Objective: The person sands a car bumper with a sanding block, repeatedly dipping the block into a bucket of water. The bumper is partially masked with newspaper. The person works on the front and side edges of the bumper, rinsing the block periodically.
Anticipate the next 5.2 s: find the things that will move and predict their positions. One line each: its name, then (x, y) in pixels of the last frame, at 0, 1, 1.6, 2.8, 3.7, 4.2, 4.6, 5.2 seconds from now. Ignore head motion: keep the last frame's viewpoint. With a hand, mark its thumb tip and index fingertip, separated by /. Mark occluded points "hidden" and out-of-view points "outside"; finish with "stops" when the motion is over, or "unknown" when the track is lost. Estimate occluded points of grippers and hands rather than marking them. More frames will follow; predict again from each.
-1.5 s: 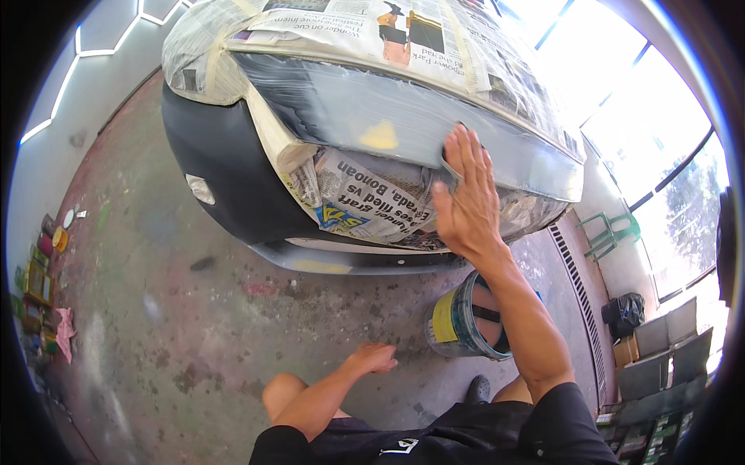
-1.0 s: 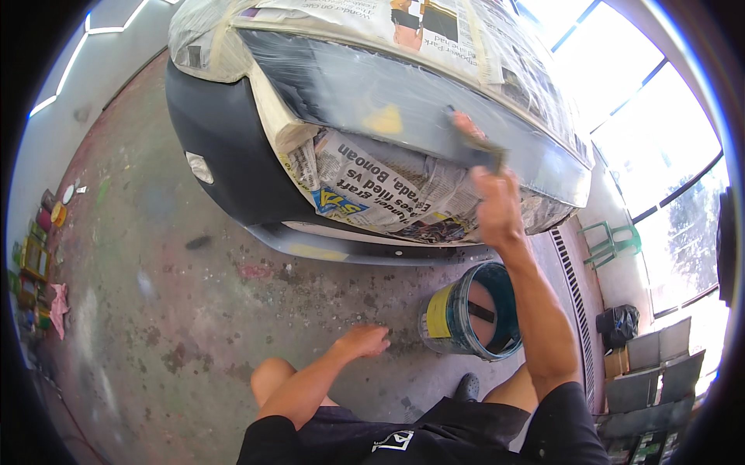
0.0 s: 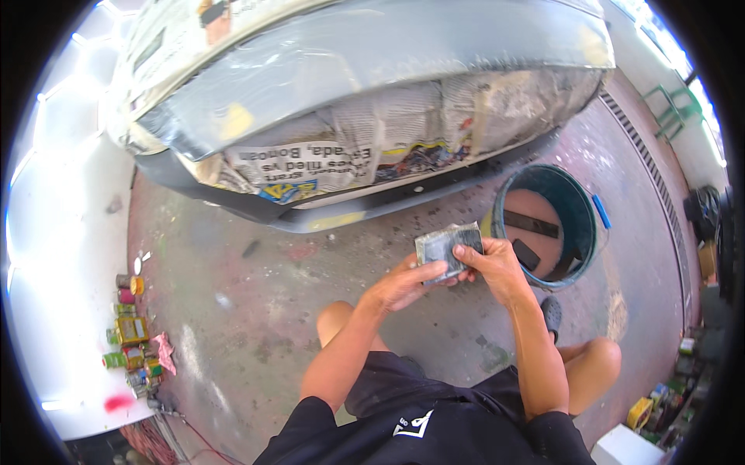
sanding block wrapped in gray sandpaper: (449, 250) (281, 122) (306, 116) (352, 108) (315, 122) (210, 126) (318, 63) (212, 98)
left hand: (444, 260)/(455, 248) (273, 154)/(284, 95) (269, 151)/(303, 92) (337, 115)/(404, 78) (320, 158)/(327, 91) (245, 139)/(226, 90) (343, 83)/(324, 30) (243, 100)/(236, 55)
right hand: (457, 247)/(456, 257) (518, 214)/(523, 220) (517, 211)/(521, 220) (512, 211)/(512, 220) (517, 209)/(515, 220) (514, 208)/(513, 219) (519, 210)/(514, 220) (514, 207)/(509, 218)

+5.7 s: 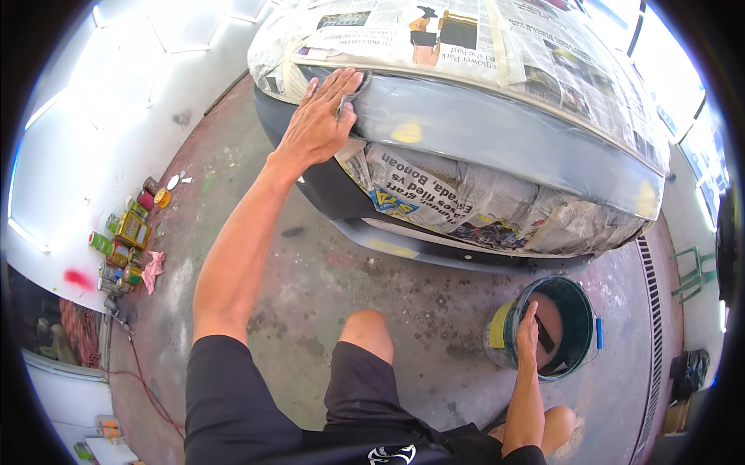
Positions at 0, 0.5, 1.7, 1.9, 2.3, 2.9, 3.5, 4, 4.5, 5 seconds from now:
sanding block wrapped in gray sandpaper: (347, 91) (398, 97) (347, 95) (371, 95) (416, 137) (518, 171) (539, 163) (526, 135) (576, 155) (638, 180)
left hand: (352, 109)/(365, 75) (388, 115)/(409, 82) (368, 110)/(374, 75) (370, 110)/(380, 75) (428, 166)/(455, 126) (501, 186)/(538, 176) (530, 188)/(562, 165) (526, 167)/(550, 134) (567, 180)/(586, 150) (635, 202)/(642, 174)
right hand: (534, 301)/(526, 311) (536, 304)/(527, 314) (532, 302)/(523, 312) (532, 302)/(523, 313) (531, 304)/(521, 316) (527, 303)/(513, 317) (514, 300)/(510, 309) (501, 296)/(509, 304) (507, 294)/(508, 306) (503, 292)/(501, 304)

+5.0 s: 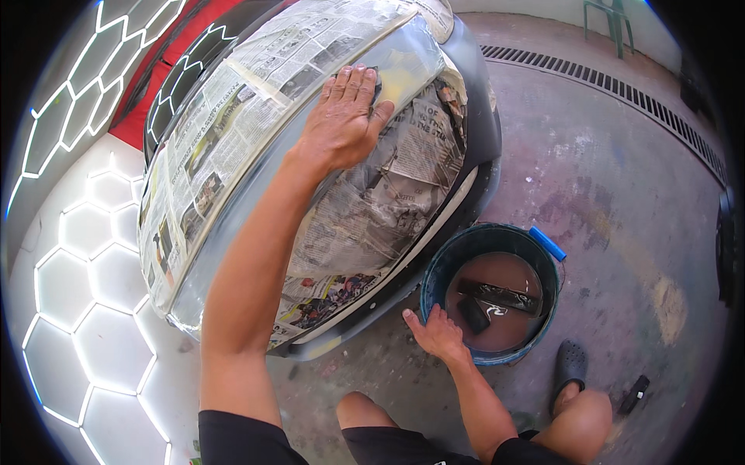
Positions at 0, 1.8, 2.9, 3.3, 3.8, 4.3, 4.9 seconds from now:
sanding block wrapped in gray sandpaper: (362, 91) (392, 66) (366, 88) (338, 122) (340, 130) (437, 278) (477, 285)
left hand: (384, 110)/(366, 73) (418, 72)/(388, 48) (400, 81)/(360, 65) (370, 119)/(335, 95) (366, 152)/(340, 114) (438, 288)/(440, 245) (500, 308)/(496, 303)
right hand: (409, 312)/(443, 307) (496, 202)/(466, 224) (532, 168)/(484, 195) (531, 168)/(480, 198) (543, 168)/(492, 192) (588, 161)/(535, 168) (604, 174)/(556, 171)

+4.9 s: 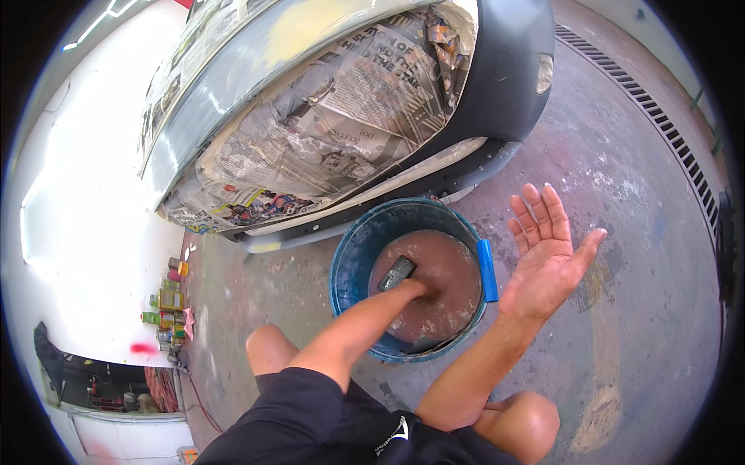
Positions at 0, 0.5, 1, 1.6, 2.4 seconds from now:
sanding block wrapped in gray sandpaper: (373, 264) (409, 282) (378, 279) (380, 291) (235, 83)
left hand: (434, 293)/(436, 285) (394, 302)/(428, 261) (373, 288)/(407, 259) (371, 296)/(399, 286) (241, 106)/(248, 61)

